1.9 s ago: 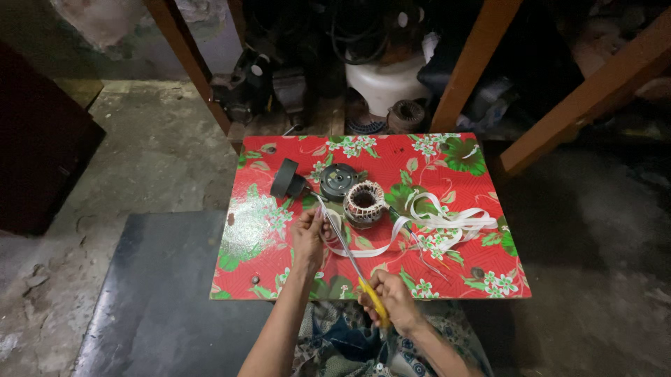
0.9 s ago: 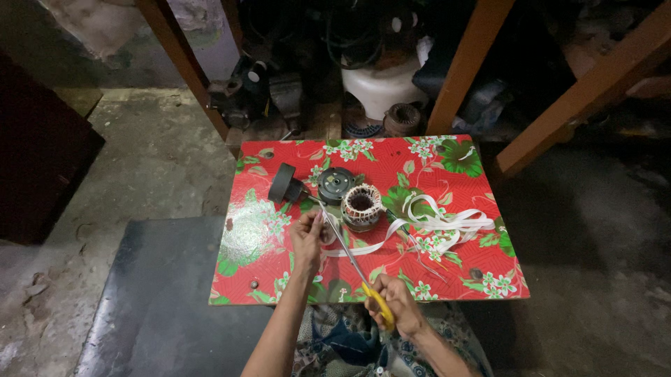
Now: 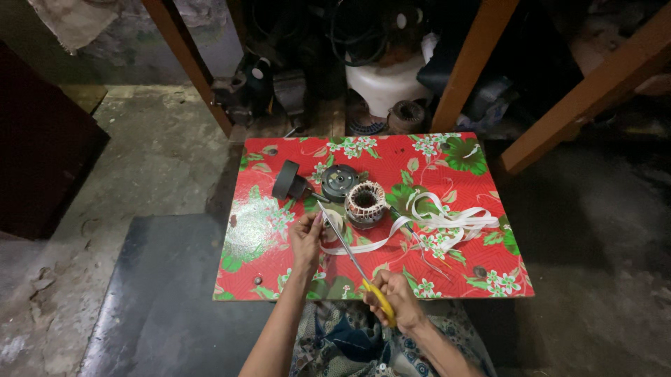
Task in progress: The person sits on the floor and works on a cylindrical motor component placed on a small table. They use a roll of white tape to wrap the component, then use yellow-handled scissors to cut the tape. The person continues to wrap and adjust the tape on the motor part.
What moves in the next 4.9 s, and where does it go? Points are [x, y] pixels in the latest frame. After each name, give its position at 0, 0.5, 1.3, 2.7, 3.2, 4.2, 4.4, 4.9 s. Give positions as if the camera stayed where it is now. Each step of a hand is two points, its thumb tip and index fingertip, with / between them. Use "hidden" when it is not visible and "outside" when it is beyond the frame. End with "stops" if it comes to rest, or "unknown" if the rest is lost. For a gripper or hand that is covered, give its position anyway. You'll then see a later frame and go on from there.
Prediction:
yellow-handled scissors: [363, 275] [361, 274] [358, 271] [421, 170] [434, 176] stops
long white tape strip: [421, 220] [421, 220] [420, 220] [423, 218] [447, 220] [429, 212] [429, 213] [425, 201]
roll of white tape: [330, 223] [330, 223] [330, 223] [330, 223] [329, 220] [303, 216] stops
left hand: [320, 216]/[323, 218] [320, 217]/[325, 219] [322, 221]/[326, 224] [302, 192]/[307, 193] [332, 206]/[327, 195] [360, 229]/[354, 216] [371, 233]/[365, 223] [381, 234]/[377, 214]
right hand: [365, 294]/[373, 294] [366, 287]/[374, 289] [365, 278]/[368, 285] [418, 185]/[420, 171] [385, 196]/[381, 203] [444, 220]/[447, 209] [439, 228]/[442, 212] [431, 189]/[436, 189]

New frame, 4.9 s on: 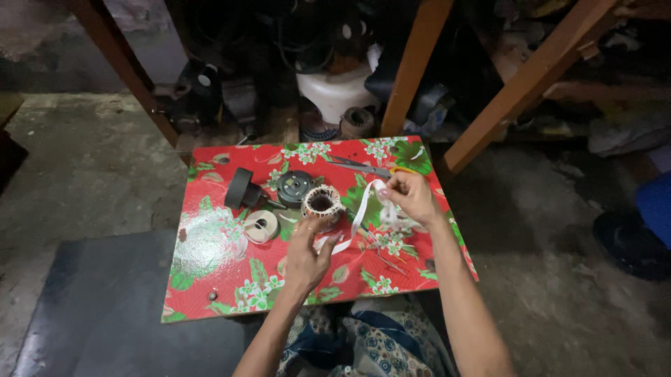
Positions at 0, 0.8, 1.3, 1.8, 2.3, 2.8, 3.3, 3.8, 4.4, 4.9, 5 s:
long white tape strip: [377, 204] [348, 214] [349, 223] [310, 221] [341, 230] [323, 228] [313, 224] [291, 245] [310, 290] [316, 289] [317, 288]
left hand: [337, 238]/[332, 218] [328, 221]/[330, 214] [301, 228]/[303, 222] [199, 235]/[194, 228] [317, 222]/[316, 216] [300, 219]/[316, 210] [267, 229]/[260, 213] [113, 223]/[109, 215] [314, 237]/[295, 203] [319, 223]/[322, 223] [319, 225]/[320, 226]
right hand: [382, 193]/[386, 193] [363, 223]/[342, 206] [365, 193]/[364, 186] [374, 182]/[374, 178] [330, 206]/[329, 202] [327, 217]/[321, 213] [358, 194]/[348, 188] [418, 143]/[428, 142] [339, 217]/[338, 212] [338, 226]/[335, 221] [336, 230]/[333, 227]

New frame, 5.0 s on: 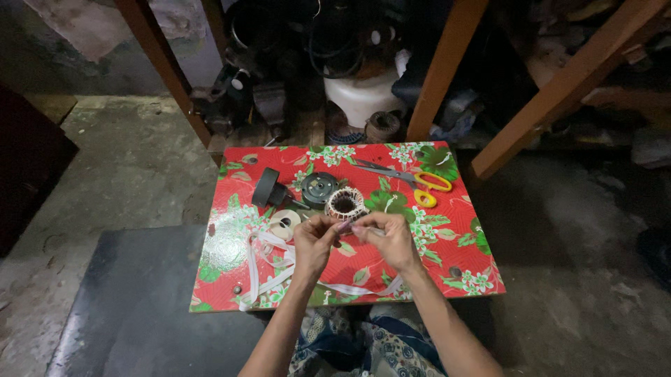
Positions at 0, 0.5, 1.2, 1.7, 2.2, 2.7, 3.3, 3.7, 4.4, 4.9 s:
long white tape strip: [335, 287] [336, 288] [331, 289] [332, 289] [339, 289] [345, 291] [337, 293] [336, 293] [336, 263] [304, 287]
cylindrical motor stator with copper windings: [345, 208] [345, 208] [345, 208] [345, 208] [348, 205] [349, 205] [359, 207] stops
left hand: [340, 224]/[341, 225] [337, 243]/[334, 247] [321, 239]/[319, 245] [321, 237]/[318, 242] [357, 222]/[346, 201] [354, 218]/[354, 210] [345, 218]/[357, 207] [352, 248]/[357, 229] [245, 308]/[256, 283] [395, 330]/[398, 295]
right hand: [357, 230]/[354, 227] [349, 253]/[352, 254] [347, 240]/[355, 246] [347, 237]/[353, 241] [373, 241]/[375, 244] [409, 248]/[406, 254] [388, 238]/[391, 245] [378, 247]/[379, 254] [493, 196]/[492, 201] [396, 214]/[400, 221]

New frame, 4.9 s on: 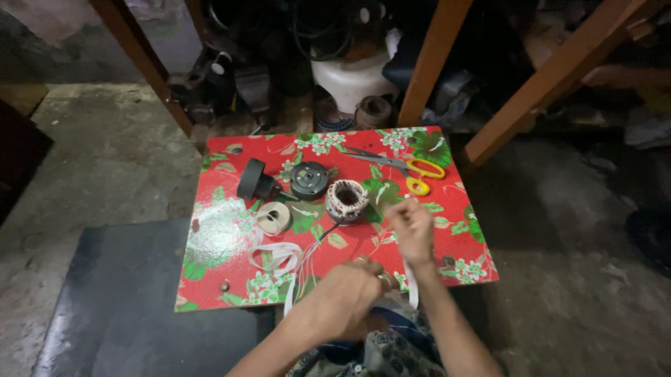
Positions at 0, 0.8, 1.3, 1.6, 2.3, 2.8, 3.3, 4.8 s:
long white tape strip: [291, 288] [325, 312] stops
left hand: [387, 331]/[389, 294] [318, 208]/[324, 193] [319, 211]/[324, 195] [321, 209]/[326, 194] [349, 197]/[343, 190] [346, 196]/[345, 190] [348, 198]/[339, 197] [351, 202]/[342, 200]
right hand: [387, 208]/[390, 214] [346, 233]/[354, 237] [345, 233]/[352, 238] [346, 231]/[352, 237] [347, 230]/[350, 238] [343, 235]/[349, 239] [350, 231]/[356, 239] [350, 230]/[355, 233]

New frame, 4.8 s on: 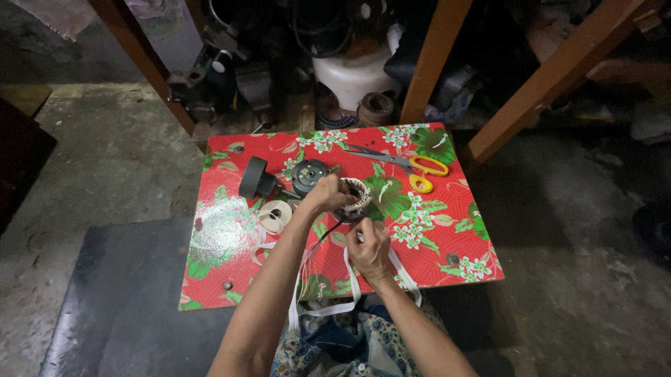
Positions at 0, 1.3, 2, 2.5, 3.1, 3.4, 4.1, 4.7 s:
right hand: [354, 228]/[359, 231] [355, 229]/[360, 233] [351, 224]/[358, 226] [354, 229]/[358, 225] [351, 227]/[354, 219] [360, 228]/[356, 222] [359, 226]/[353, 218] [359, 229]/[356, 224]

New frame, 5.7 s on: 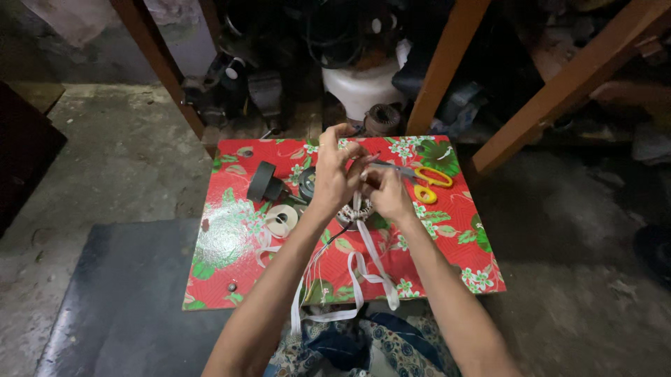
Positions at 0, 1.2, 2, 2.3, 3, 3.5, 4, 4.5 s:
long white tape strip: [359, 267] [361, 245] [351, 221] [356, 197] [349, 234] [355, 199] [354, 215] [354, 201]
left hand: [369, 157]/[359, 148] [360, 239]/[357, 237] [363, 247]/[358, 242] [370, 264]/[361, 257] [365, 264]/[359, 255] [361, 268]/[357, 254] [363, 263]/[359, 253] [365, 260]/[360, 254]
right hand: [362, 185]/[358, 184] [363, 196]/[358, 187] [364, 167]/[371, 166] [392, 80]/[398, 83] [351, 206]/[343, 200] [380, 122]/[377, 122] [354, 193]/[349, 185] [369, 153]/[364, 151]

